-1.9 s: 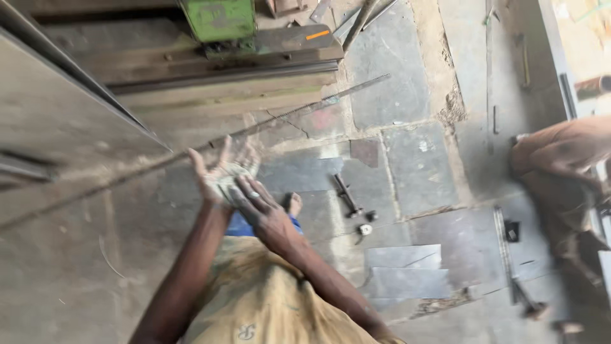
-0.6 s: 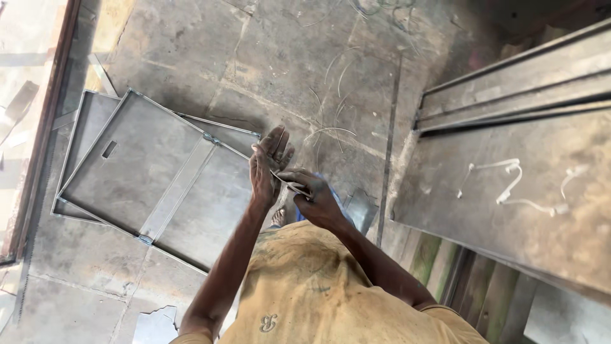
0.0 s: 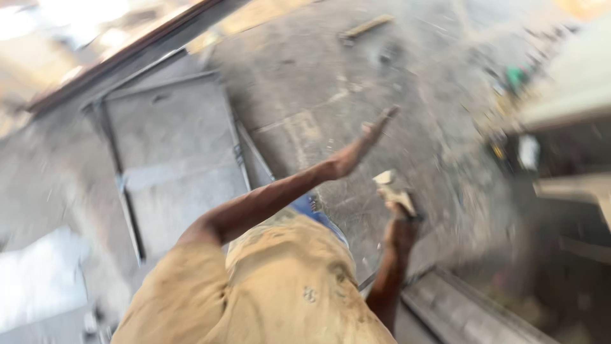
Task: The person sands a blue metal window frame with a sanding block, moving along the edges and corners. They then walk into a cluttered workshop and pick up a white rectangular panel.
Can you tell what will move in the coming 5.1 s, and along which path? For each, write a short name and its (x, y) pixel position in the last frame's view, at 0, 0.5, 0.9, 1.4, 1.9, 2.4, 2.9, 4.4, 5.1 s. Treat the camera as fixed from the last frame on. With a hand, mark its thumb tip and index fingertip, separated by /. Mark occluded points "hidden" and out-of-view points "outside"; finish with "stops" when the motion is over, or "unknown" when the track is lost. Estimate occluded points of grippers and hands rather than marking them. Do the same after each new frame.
small flat putty scraper: (393, 191) (424, 77) (490, 41) outside outside outside outside outside outside
left hand: (362, 130)/(387, 113) (417, 27)/(414, 28) outside outside outside outside outside outside outside
right hand: (389, 204)/(388, 190) (427, 84)/(420, 76) (495, 54)/(493, 44) outside outside outside outside outside outside

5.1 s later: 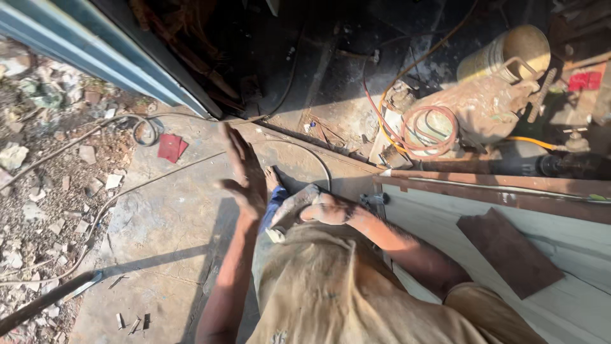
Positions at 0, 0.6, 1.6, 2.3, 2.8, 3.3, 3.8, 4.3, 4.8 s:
small flat putty scraper: (288, 216) (334, 44) outside outside outside outside outside outside outside
left hand: (218, 189)/(228, 133) (248, 10)/(280, 11) outside outside outside outside outside outside outside
right hand: (303, 212)/(291, 209) (333, 60)/(320, 34) outside outside outside outside outside outside outside

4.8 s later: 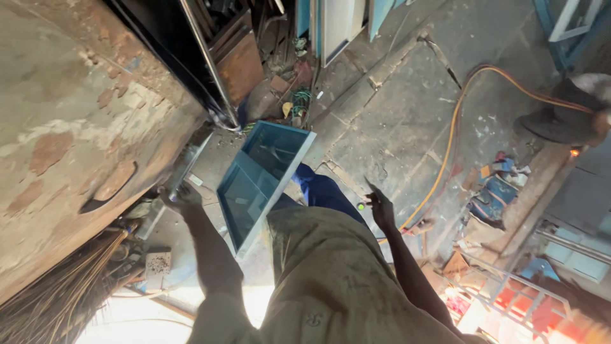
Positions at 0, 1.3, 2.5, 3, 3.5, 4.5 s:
small flat putty scraper: (369, 185) (352, 138) hidden (398, 168) (393, 158) (289, 170)
small white rectangular metal frame: (180, 179) outside (270, 268) (243, 197) (203, 185) (203, 185)
left hand: (139, 177)/(155, 174) outside (254, 257)/(255, 247) (232, 175)/(234, 175) (267, 185)/(258, 183) (263, 205)/(249, 204)
right hand: (368, 184)/(365, 170) (345, 136)/(341, 138) (321, 201)/(317, 195) (375, 152)/(373, 156) (388, 165)/(387, 177) (291, 174)/(292, 175)

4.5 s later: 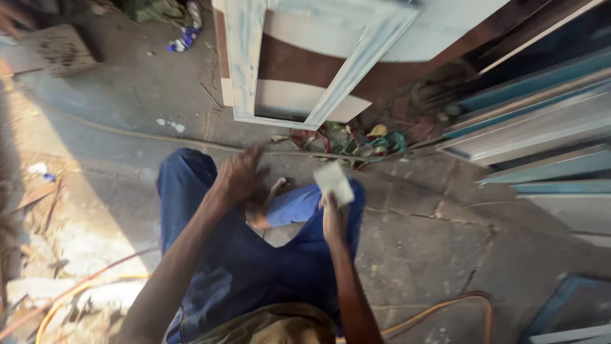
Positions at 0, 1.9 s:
left hand: (263, 174)/(254, 153) (257, 92)/(234, 64)

